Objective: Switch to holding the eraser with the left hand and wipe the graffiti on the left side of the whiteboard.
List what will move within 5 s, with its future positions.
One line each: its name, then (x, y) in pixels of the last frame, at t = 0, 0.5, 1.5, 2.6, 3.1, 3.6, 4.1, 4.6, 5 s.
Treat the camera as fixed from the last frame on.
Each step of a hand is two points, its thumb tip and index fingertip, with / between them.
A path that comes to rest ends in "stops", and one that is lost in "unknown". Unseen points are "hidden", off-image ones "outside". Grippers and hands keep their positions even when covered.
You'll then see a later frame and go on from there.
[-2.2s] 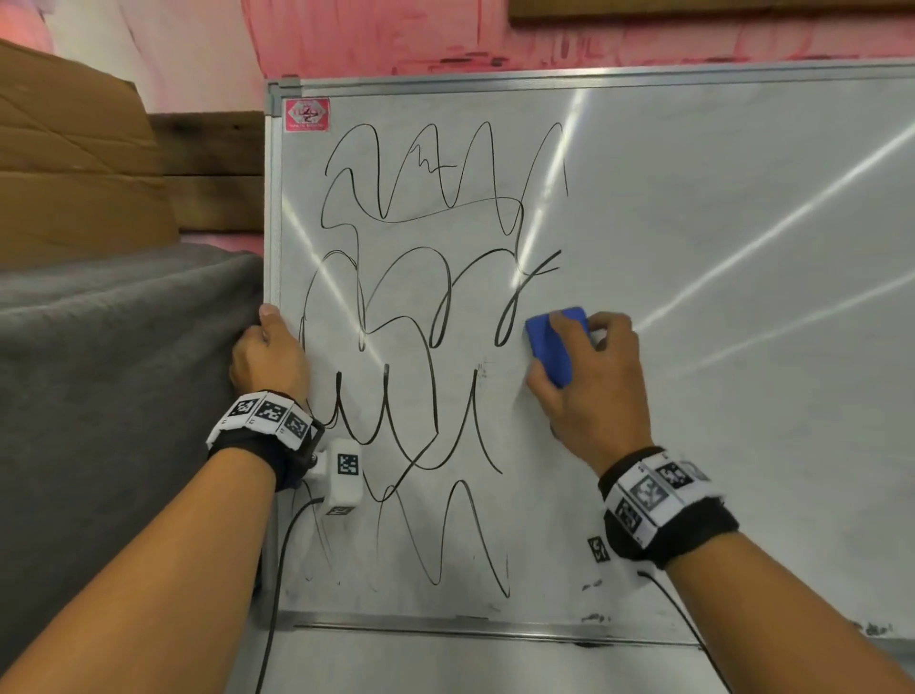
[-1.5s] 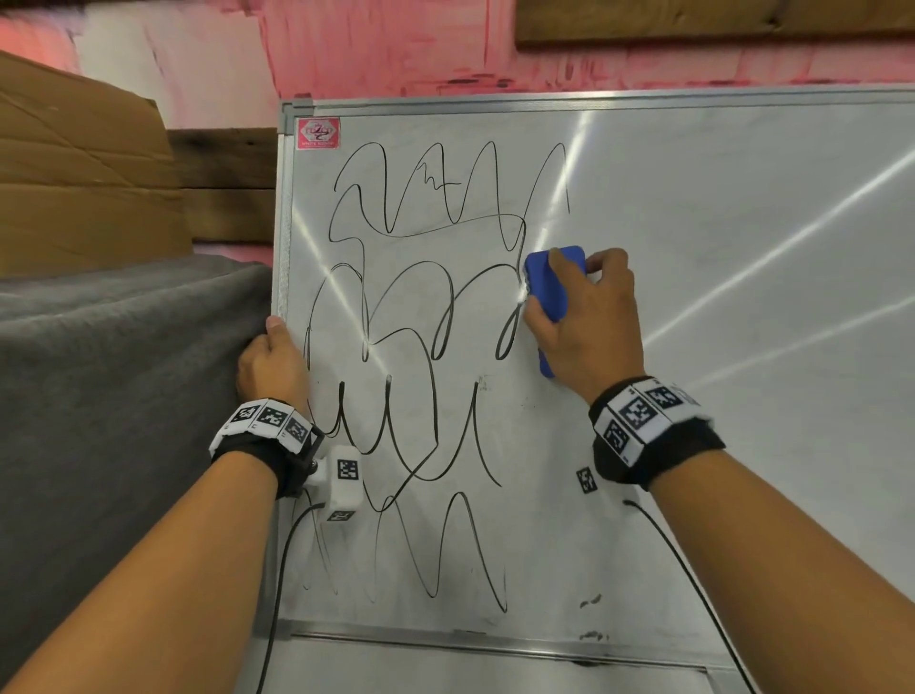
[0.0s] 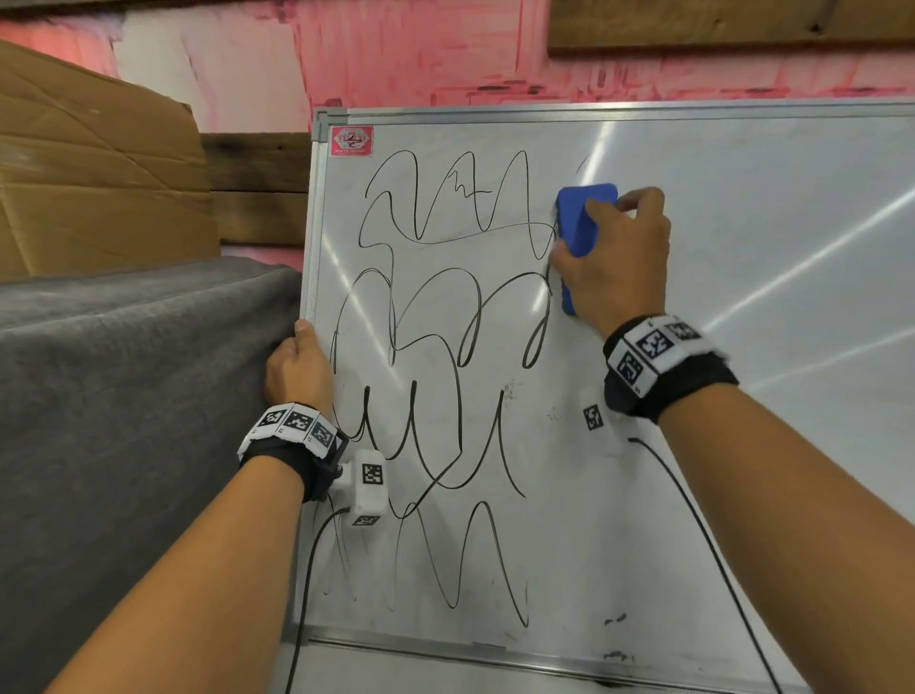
blue whiteboard eraser: (588, 246) (591, 200) (598, 219) (564, 552) (563, 550) (526, 614) (482, 615) (472, 609) (454, 589)
left hand: (297, 320)/(324, 348) (296, 320)/(321, 345) (295, 323)/(319, 342) (554, 525)/(555, 483) (585, 595)/(569, 519) (516, 657)/(557, 578) (459, 661)/(525, 604) (443, 643)/(517, 613) (429, 623)/(499, 586)
right hand: (562, 241)/(587, 227) (570, 191)/(592, 183) (569, 214)/(596, 199) (553, 550)/(570, 536) (606, 620)/(590, 572) outside/(614, 649) (634, 683)/(630, 659) (629, 686)/(630, 666) (628, 684)/(628, 666)

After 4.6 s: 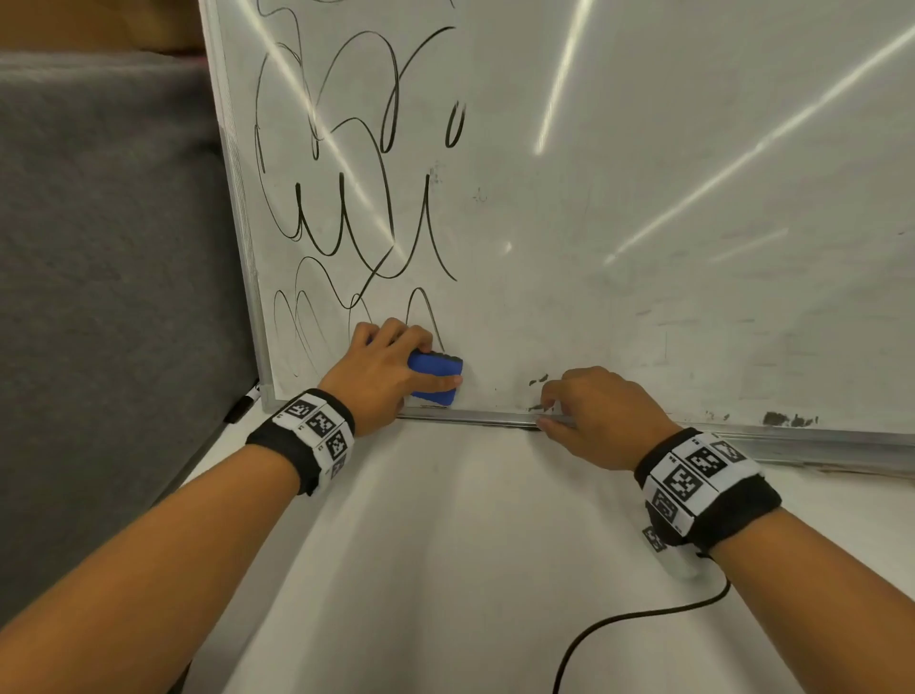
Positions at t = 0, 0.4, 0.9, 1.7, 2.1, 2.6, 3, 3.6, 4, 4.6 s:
blue whiteboard eraser: (415, 375) (398, 359) (390, 346) (430, 334) (434, 336) (437, 269) (443, 195) (450, 126) (442, 82) (436, 48)
left hand: (393, 401)/(452, 375) (380, 387)/(436, 355) (383, 379)/(423, 329) (447, 340)/(422, 275) (451, 340)/(429, 275) (457, 269)/(427, 198) (467, 189)/(428, 116) (477, 119)/(441, 38) (472, 76)/outside (462, 32)/outside
right hand: (537, 417)/(544, 408) (536, 416)/(542, 408) (533, 417)/(541, 412) (527, 411)/(531, 392) (530, 404)/(533, 378) (527, 328)/(539, 302) (537, 136)/(552, 110) outside outside outside

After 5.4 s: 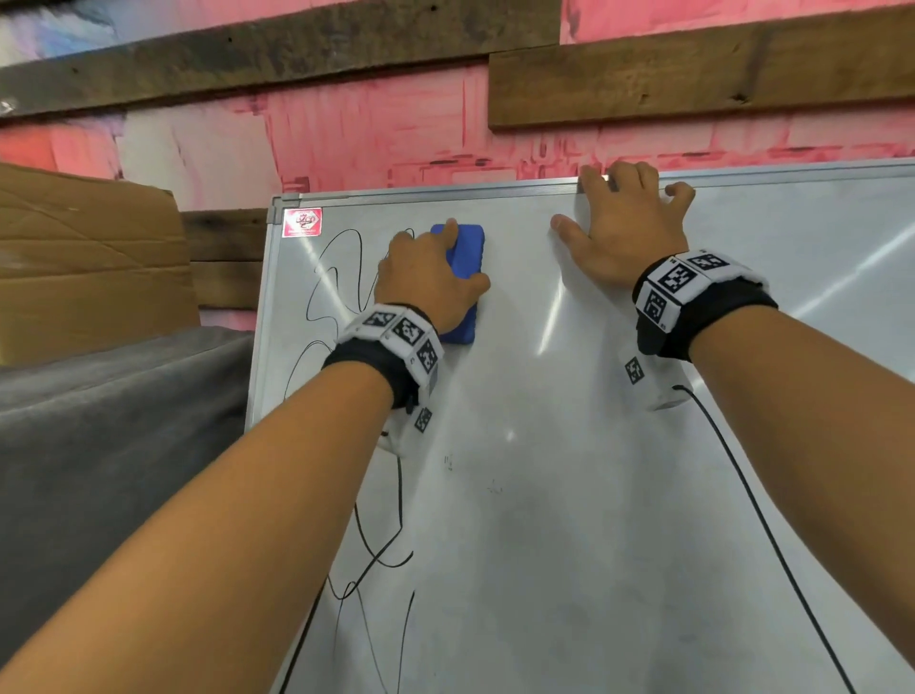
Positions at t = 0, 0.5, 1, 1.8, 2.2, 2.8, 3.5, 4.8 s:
blue whiteboard eraser: (456, 282) (439, 325) (440, 288) (425, 377) (408, 469) (407, 482) (401, 510) (383, 596)
left hand: (481, 272)/(449, 220) (462, 318)/(433, 259) (463, 282)/(440, 235) (447, 371)/(420, 312) (432, 468)/(409, 402) (430, 479)/(401, 415) (419, 515)/(398, 447) (402, 619)/(388, 540)
right hand: (560, 217)/(590, 180) (559, 220)/(588, 182) (558, 221)/(587, 187) (560, 215)/(586, 188) (558, 217)/(587, 190) (554, 215)/(590, 183) (555, 221)/(590, 185) (525, 321)/(561, 276)

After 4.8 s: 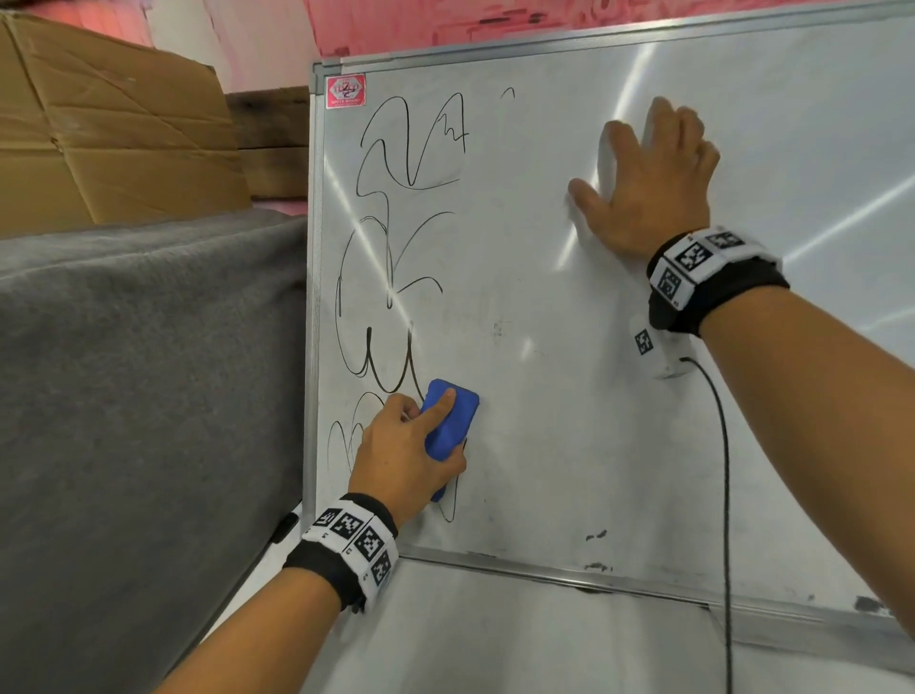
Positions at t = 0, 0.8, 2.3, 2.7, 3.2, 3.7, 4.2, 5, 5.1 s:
blue whiteboard eraser: (443, 432) (427, 503) (405, 457) (428, 472) (432, 459) (449, 463) (438, 458) (459, 378) (449, 342)
left hand: (460, 449)/(445, 390) (423, 545)/(457, 489) (417, 480)/(419, 420) (401, 449)/(410, 417) (316, 397)/(300, 372) (309, 346)/(329, 351) (311, 350)/(333, 353) (309, 349)/(327, 350) (308, 346)/(326, 348)
right hand: (579, 185)/(618, 138) (552, 332)/(579, 285) (503, 378)/(525, 336) (411, 524)/(430, 470) (411, 468)/(433, 419) (433, 492)/(439, 446) (430, 491)/(425, 442) (455, 409)/(446, 366) (444, 372)/(442, 340)

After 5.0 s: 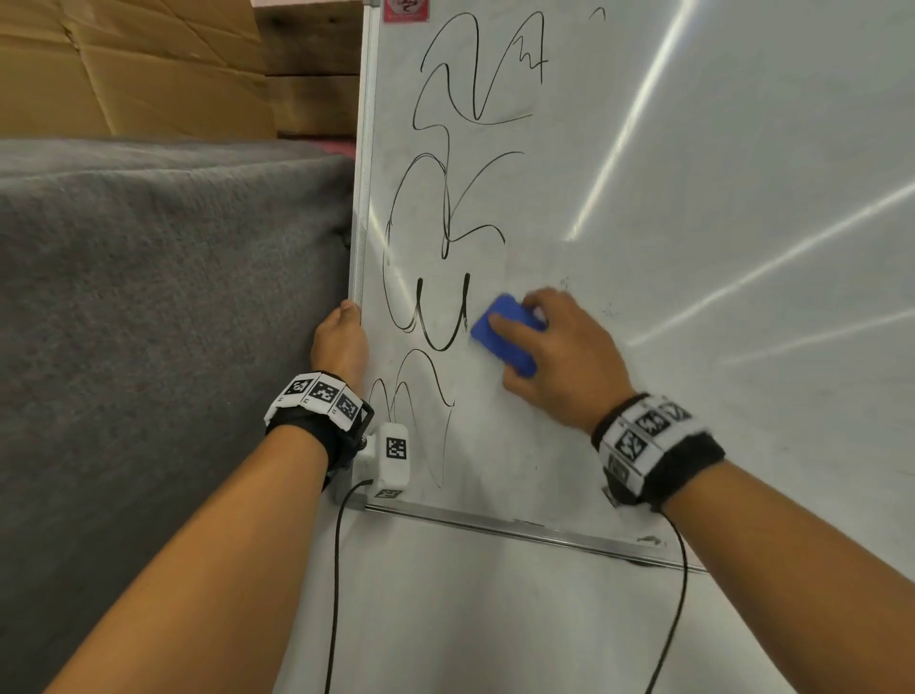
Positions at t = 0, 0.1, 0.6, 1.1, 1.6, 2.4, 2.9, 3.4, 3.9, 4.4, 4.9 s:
blue whiteboard eraser: (518, 339) (509, 299) (516, 234) (531, 154) (559, 91) (567, 99) (591, 53) (541, 54) (531, 59) (514, 64) (491, 29)
left hand: (347, 301)/(363, 305) (347, 298)/(363, 303) (349, 206)/(367, 226) (348, 175)/(367, 202) (354, 180)/(360, 200) (362, 162)/(369, 184) (359, 181)/(363, 185) (364, 179)/(364, 180) (350, 186)/(362, 181) (359, 154)/(369, 164) (361, 150)/(370, 163)
right hand: (512, 372)/(504, 326) (501, 332)/(501, 297) (507, 272)/(506, 238) (516, 189)/(522, 156) (540, 121)/(548, 87) (552, 129)/(556, 88) (574, 99)/(592, 40) (534, 109)/(537, 66) (525, 111)/(529, 68) (510, 113)/(517, 75) (491, 108)/(492, 28)

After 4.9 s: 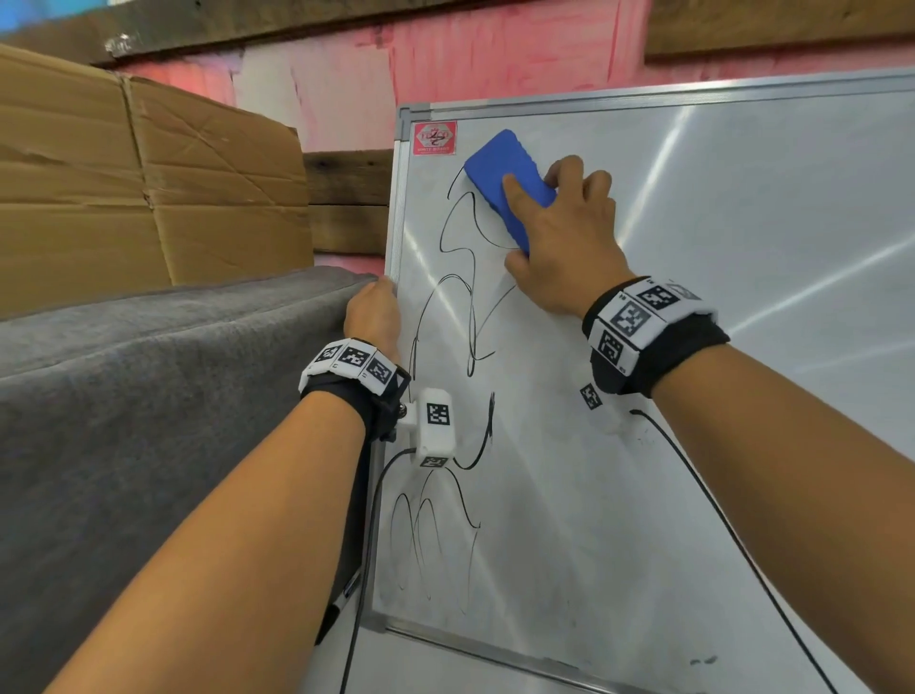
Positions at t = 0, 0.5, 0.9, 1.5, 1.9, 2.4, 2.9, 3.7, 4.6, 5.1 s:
blue whiteboard eraser: (515, 187) (487, 211) (479, 195) (461, 219) (478, 244) (461, 278) (480, 239) (490, 294) (512, 330) (529, 379)
left hand: (392, 280)/(400, 291) (391, 286)/(405, 297) (393, 283)/(405, 296) (387, 283)/(402, 294) (385, 282)/(390, 293) (384, 281)/(392, 291) (385, 281)/(390, 290) (377, 293)/(385, 295) (385, 291)/(402, 292) (390, 308)/(408, 297)
right hand: (516, 250)/(515, 185) (518, 257)/(503, 227) (503, 242)/(492, 213) (488, 263)/(474, 238) (510, 291)/(494, 259) (488, 325)/(475, 290) (498, 296)/(488, 260) (517, 342)/(494, 311) (530, 382)/(512, 348) (545, 437)/(530, 401)

